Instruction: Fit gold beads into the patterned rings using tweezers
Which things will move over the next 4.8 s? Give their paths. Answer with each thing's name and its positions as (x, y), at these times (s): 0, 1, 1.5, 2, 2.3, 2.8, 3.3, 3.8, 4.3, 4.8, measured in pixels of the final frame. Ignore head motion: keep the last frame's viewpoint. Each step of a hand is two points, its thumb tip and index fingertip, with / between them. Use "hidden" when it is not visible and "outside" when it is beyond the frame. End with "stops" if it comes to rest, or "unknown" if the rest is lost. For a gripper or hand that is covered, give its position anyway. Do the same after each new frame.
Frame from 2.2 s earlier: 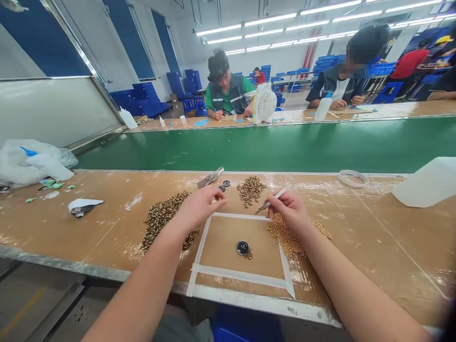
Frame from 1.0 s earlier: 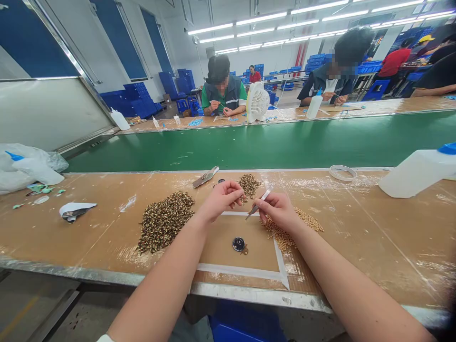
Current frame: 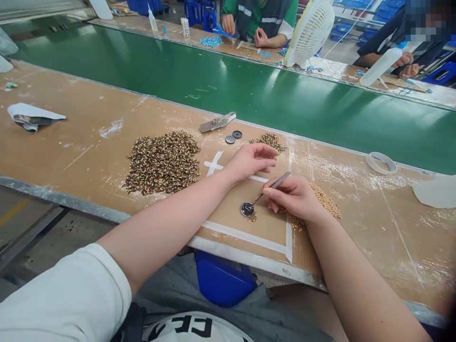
metal tweezers: (271, 188) (282, 181) (313, 158) (308, 159) (308, 160) (306, 160) (303, 161) (317, 156) (297, 168) (311, 163)
left hand: (276, 163)/(279, 156) (279, 164)/(278, 161) (278, 172)/(274, 166) (279, 174)/(272, 164) (278, 175)/(273, 166) (277, 175)/(269, 165) (275, 176)/(265, 165) (278, 174)/(274, 165) (265, 167)/(266, 157) (283, 166)/(277, 173)
right hand: (265, 191)/(261, 197) (278, 180)/(274, 185) (310, 153)/(303, 159) (306, 153)/(299, 160) (304, 154)/(297, 161) (300, 156)/(293, 166) (298, 156)/(292, 165) (315, 150)/(306, 156) (290, 165)/(291, 178) (306, 160)/(297, 166)

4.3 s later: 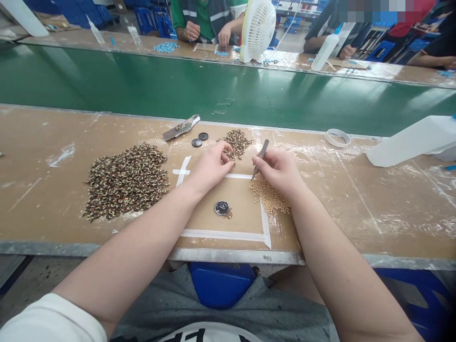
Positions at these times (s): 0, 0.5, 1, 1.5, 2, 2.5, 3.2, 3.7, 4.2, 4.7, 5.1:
metal tweezers: (260, 160) (267, 152) (267, 151) (270, 147) (273, 145) (272, 146) (276, 145) (274, 147) (274, 151) (273, 150) (251, 166)
left hand: (233, 164)/(232, 154) (246, 160)/(244, 168) (247, 159)/(244, 170) (246, 157)/(243, 168) (243, 155)/(241, 163) (242, 153)/(239, 155) (243, 155)/(241, 154) (246, 157)/(242, 155) (245, 156)/(241, 155) (244, 155)/(242, 156) (181, 170)/(178, 174)
right hand: (252, 158)/(257, 170) (261, 150)/(258, 158) (261, 149)/(257, 153) (267, 143)/(262, 148) (271, 141)/(265, 146) (275, 140)/(268, 144) (273, 142)/(266, 146) (270, 144)/(264, 148) (264, 151)/(258, 152) (265, 150)/(261, 152) (246, 165)/(241, 175)

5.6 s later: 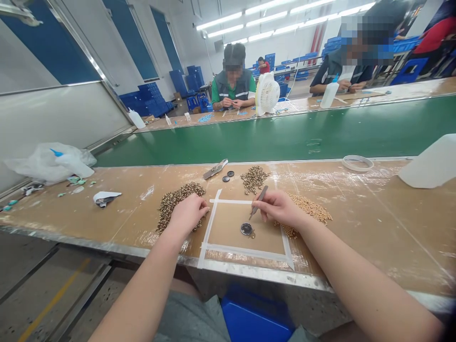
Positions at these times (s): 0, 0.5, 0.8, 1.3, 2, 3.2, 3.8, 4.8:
metal tweezers: (258, 203) (252, 209) (253, 207) (256, 202) (257, 201) (282, 177) (275, 181) (275, 182)
left hand: (207, 208)/(205, 212) (207, 210)/(205, 214) (207, 210)/(204, 214) (200, 206)/(199, 210) (233, 194)/(231, 195) (264, 199)/(264, 197) (263, 201)/(260, 193) (264, 198)/(260, 192)
right hand: (253, 204)/(253, 212) (248, 214)/(251, 221) (249, 210)/(250, 219) (251, 204)/(250, 212) (252, 202)/(251, 210) (278, 174)/(278, 180) (270, 179)/(271, 187) (271, 178)/(271, 186)

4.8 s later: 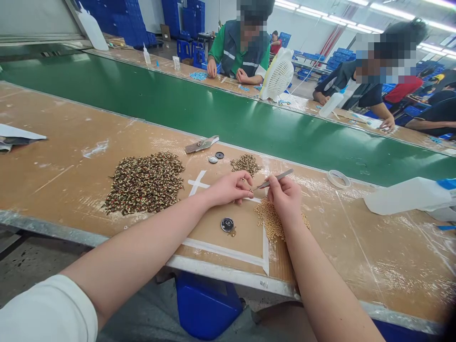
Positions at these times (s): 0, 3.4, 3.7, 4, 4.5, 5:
metal tweezers: (273, 181) hidden hidden (280, 240) (279, 239) (281, 200)
left hand: (255, 196)/(250, 187) (241, 179)/(237, 175) (242, 178)/(238, 176) (243, 177)/(241, 177) (245, 178)/(244, 180) (256, 183)/(252, 198)

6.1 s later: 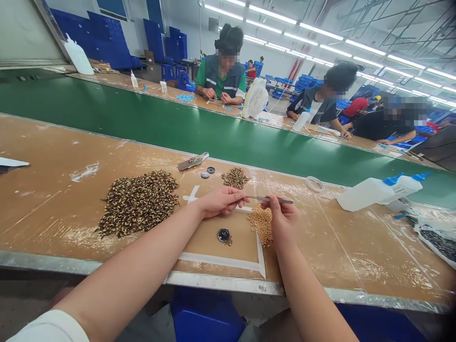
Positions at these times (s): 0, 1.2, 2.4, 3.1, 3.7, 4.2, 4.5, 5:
metal tweezers: (271, 199) (268, 202) (246, 218) (271, 200) (274, 198) (276, 196) (275, 195) (273, 197)
left hand: (246, 194)/(248, 203) (246, 193)/(250, 203) (175, 196)/(171, 199) (231, 187)/(225, 190) (243, 192)/(242, 189) (245, 199)/(247, 193) (245, 197)/(245, 194) (246, 194)/(242, 198)
right hand: (272, 197)/(267, 197) (267, 199)/(263, 203) (247, 215)/(242, 222) (275, 195)/(267, 200) (280, 192)/(273, 196) (280, 193)/(273, 196) stops

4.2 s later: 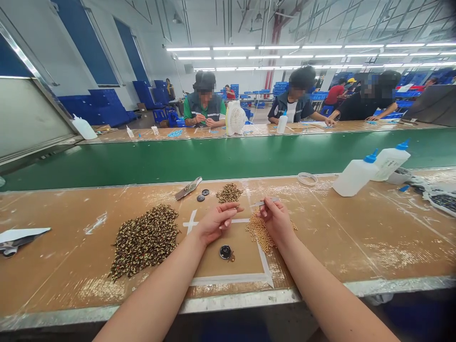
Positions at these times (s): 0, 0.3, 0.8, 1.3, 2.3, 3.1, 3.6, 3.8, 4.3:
metal tweezers: (265, 202) (263, 202) (263, 204) (264, 204) (258, 207) (259, 206) (259, 207) (259, 207) (249, 212)
left hand: (237, 212)/(239, 206) (236, 210)/(238, 208) (237, 208)/(237, 212) (241, 215)/(244, 213) (243, 217)/(245, 213) (243, 217)/(242, 210) (242, 216)/(241, 210) (242, 216)/(241, 210) (221, 196)/(217, 194)
right hand: (266, 199)/(263, 202) (266, 199)/(263, 203) (266, 201)/(263, 205) (265, 203)/(263, 206) (261, 202)/(261, 208) (260, 202)/(261, 209) (260, 202)/(260, 208) (260, 202)/(260, 209) (247, 211)/(247, 213)

